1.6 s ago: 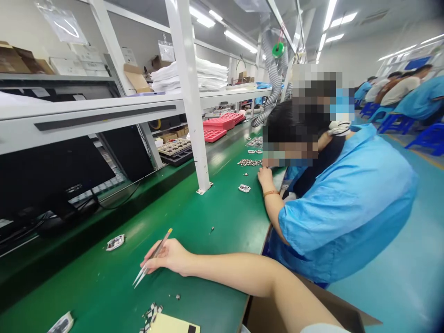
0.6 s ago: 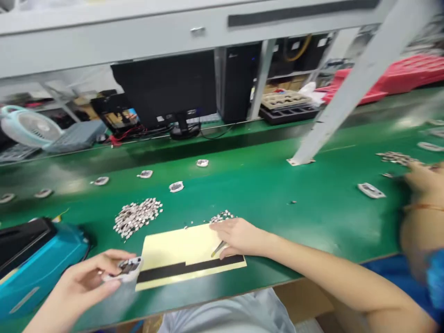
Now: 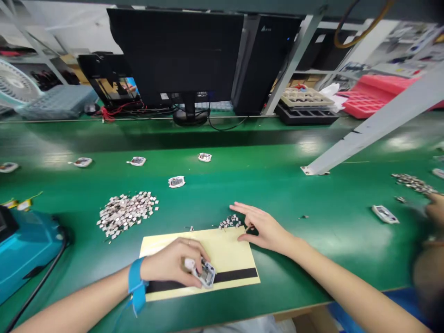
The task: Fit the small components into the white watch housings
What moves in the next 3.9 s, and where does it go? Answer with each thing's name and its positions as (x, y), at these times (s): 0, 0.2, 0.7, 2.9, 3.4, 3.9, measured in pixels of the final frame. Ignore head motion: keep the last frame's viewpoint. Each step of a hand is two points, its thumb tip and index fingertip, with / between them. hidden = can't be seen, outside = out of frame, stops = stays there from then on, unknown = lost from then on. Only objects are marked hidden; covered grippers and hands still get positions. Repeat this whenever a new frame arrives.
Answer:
white watch housing: (203, 272) (209, 271) (211, 274) (214, 209) (215, 211) (211, 203)
left hand: (203, 289)/(200, 277) (210, 293)/(207, 279) (211, 297)/(209, 281) (220, 227)/(211, 205) (221, 231)/(211, 208) (217, 218)/(207, 203)
right hand: (237, 239)/(247, 232) (228, 239)/(236, 224) (238, 239)/(244, 220) unknown

